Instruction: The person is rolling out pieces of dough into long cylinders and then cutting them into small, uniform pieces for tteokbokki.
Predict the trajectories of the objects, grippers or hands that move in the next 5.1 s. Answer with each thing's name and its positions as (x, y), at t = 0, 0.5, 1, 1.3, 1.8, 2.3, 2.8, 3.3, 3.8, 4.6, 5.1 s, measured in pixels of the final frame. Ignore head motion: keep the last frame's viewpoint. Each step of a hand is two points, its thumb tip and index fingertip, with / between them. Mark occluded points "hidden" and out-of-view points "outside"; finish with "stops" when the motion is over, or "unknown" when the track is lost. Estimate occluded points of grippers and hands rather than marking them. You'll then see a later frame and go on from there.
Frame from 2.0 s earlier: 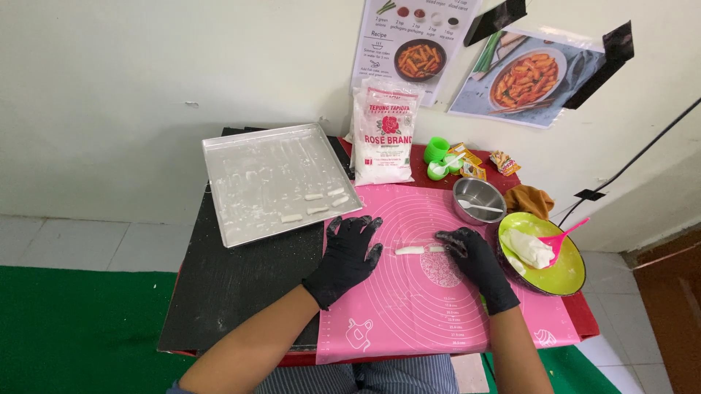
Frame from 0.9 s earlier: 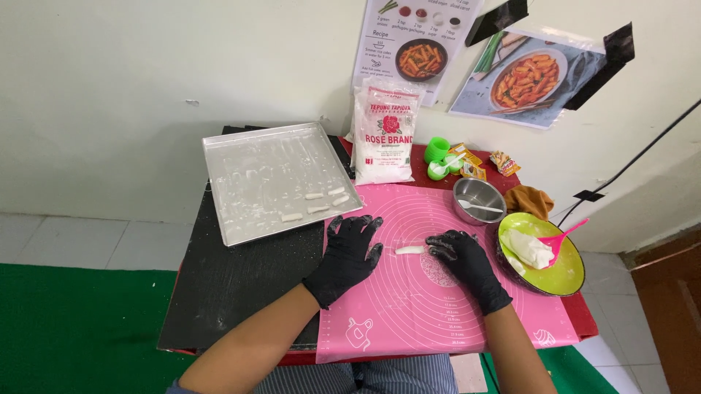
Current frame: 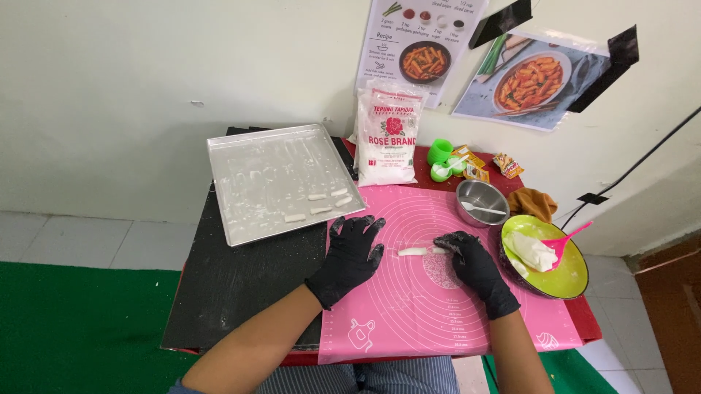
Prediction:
short white dough piece: (439, 251) (441, 251) (443, 254) (441, 255) (460, 238) (347, 182) (296, 193) (296, 200) stops
left hand: (381, 247)/(383, 221) (382, 247)/(385, 222) (383, 247)/(387, 220) (383, 247)/(387, 220) (383, 248)/(388, 222) (400, 273)/(397, 268) (401, 296)/(400, 284) (402, 293)/(404, 276) (405, 294)/(409, 271) (404, 293)/(407, 271) (403, 290)/(401, 276)
right hand: (451, 254)/(434, 243) (451, 252)/(435, 241) (445, 255)/(438, 244) (439, 264)/(434, 248) (456, 233)/(457, 228) (363, 181)/(348, 173) (302, 191)/(291, 192) (306, 195)/(295, 194) (297, 199)/(289, 198) (306, 200)/(298, 195) (312, 202)/(291, 194)

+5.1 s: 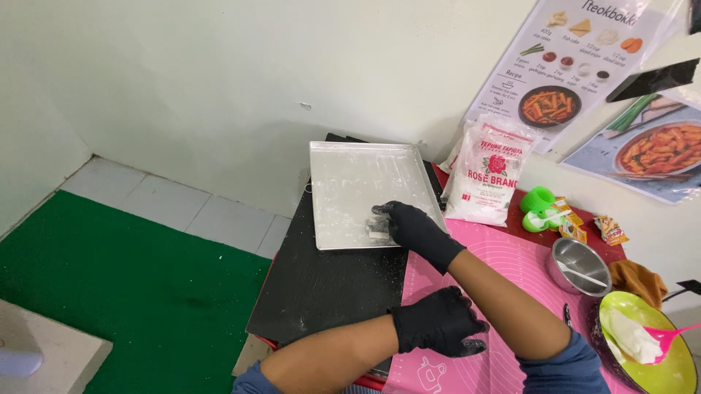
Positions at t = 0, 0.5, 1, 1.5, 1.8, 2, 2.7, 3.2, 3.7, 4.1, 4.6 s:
left hand: (483, 344)/(480, 327) (483, 341)/(483, 324) (470, 291)/(474, 270) (473, 309)/(476, 290) (475, 307)/(478, 289) (475, 305)/(480, 288) (475, 306)/(479, 289) stops
right hand: (396, 224)/(376, 211) (407, 222)/(382, 201) (506, 245)/(503, 220) (496, 314)/(502, 286) (488, 316)/(490, 288) (490, 316)/(491, 291) (502, 313)/(503, 295) (503, 309)/(506, 294) (493, 310)/(495, 293) (500, 310)/(502, 296) (505, 307)/(505, 297)

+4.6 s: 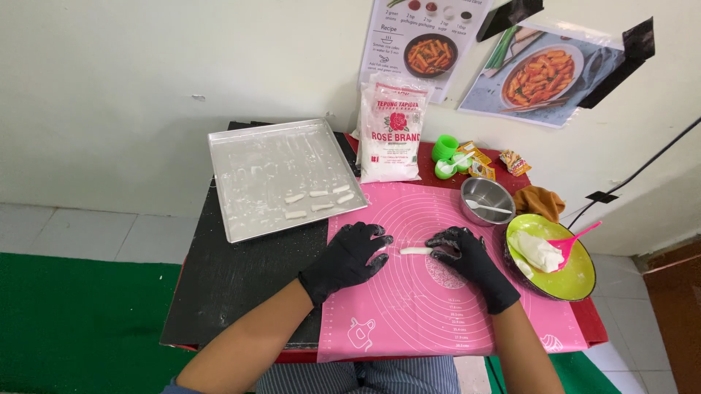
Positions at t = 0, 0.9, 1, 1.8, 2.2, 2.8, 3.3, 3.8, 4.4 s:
left hand: (387, 257)/(388, 243) (388, 256)/(389, 242) (387, 256)/(388, 242) (387, 257)/(388, 243) (388, 257)/(389, 243) (389, 257)/(390, 242) (389, 251)/(390, 233) (383, 236)/(384, 211) (382, 235)/(383, 208)
right hand: (431, 253)/(430, 244) (413, 255)/(413, 242) (415, 255)/(415, 242) (430, 253)/(430, 243) (431, 246)/(431, 239) (432, 248)/(430, 238) (418, 224)/(421, 210) (388, 220)/(392, 193) (395, 269)/(396, 234)

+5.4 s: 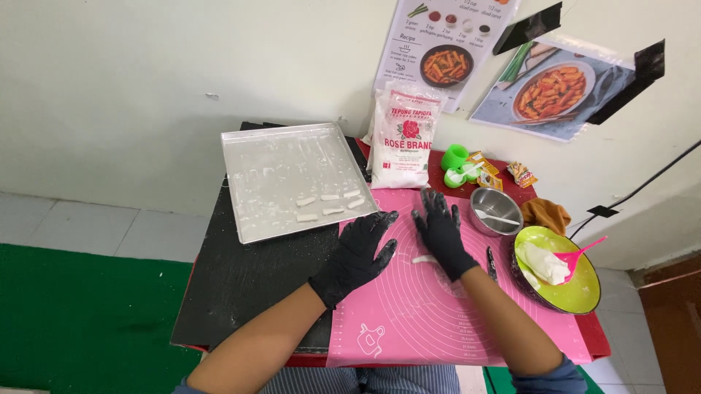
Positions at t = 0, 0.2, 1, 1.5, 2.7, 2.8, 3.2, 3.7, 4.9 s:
white dough cylinder: (426, 258) (435, 277) stops
green-handled knife: (493, 275) (493, 275) (493, 275) (495, 289) (485, 304) (472, 306) (459, 304) (457, 300) (436, 303)
left hand: (397, 242)/(396, 214) (398, 242)/(397, 214) (396, 242)/(399, 215) (396, 243)/(401, 218) (400, 254)/(407, 231) stops
right hand: (413, 213)/(421, 189) (424, 198)/(429, 178) (458, 278)/(457, 243) (490, 292)/(502, 288) (467, 318)/(483, 296) (459, 322)/(473, 298) (447, 323)/(459, 295) (445, 318)/(458, 294) (425, 326)/(439, 297)

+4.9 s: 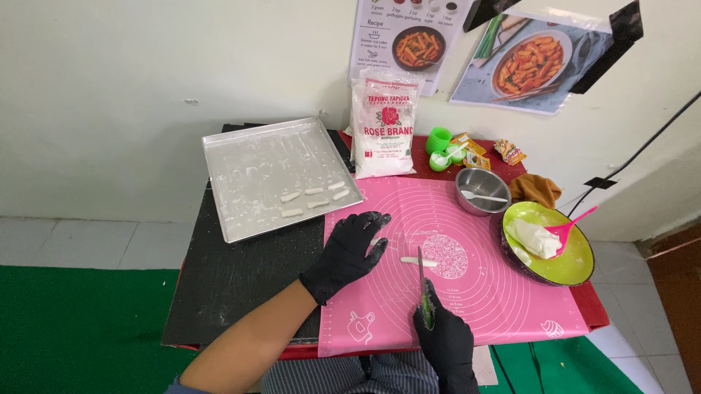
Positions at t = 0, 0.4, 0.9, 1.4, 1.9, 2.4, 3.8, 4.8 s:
green-handled knife: (424, 288) (423, 289) (423, 288) (426, 287) (425, 287) (484, 283) (462, 276) (462, 276)
right hand: (418, 312)/(430, 283) (417, 312)/(430, 281) (419, 309)/(430, 278) (421, 307)/(434, 278) (417, 307)/(431, 276) (474, 293)/(488, 278) (440, 264)/(440, 240) (437, 250)/(440, 228)

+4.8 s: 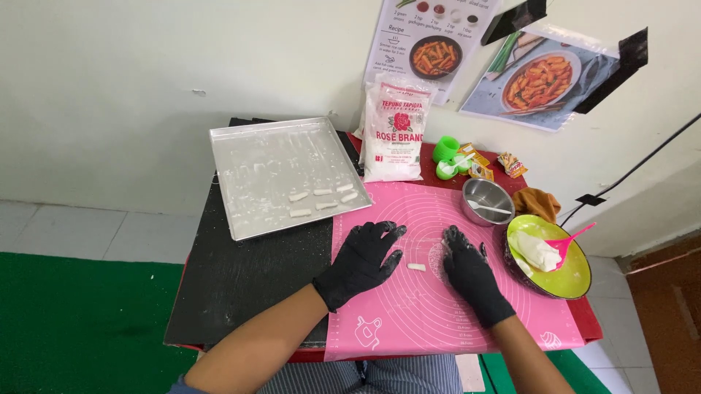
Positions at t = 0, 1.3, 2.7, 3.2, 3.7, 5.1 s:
short white dough piece: (453, 265) (453, 265) (445, 245) (444, 246) (421, 202) (257, 214)
left hand: (400, 254)/(402, 233) (400, 254)/(402, 232) (401, 254)/(403, 234) (401, 253)/(404, 233) (400, 256)/(402, 235) (396, 257)/(400, 248)
right hand: (442, 257)/(445, 235) (455, 223)/(457, 223) (439, 251)/(444, 236) (437, 244)/(444, 235) (433, 203)/(426, 197) (278, 208)/(266, 212)

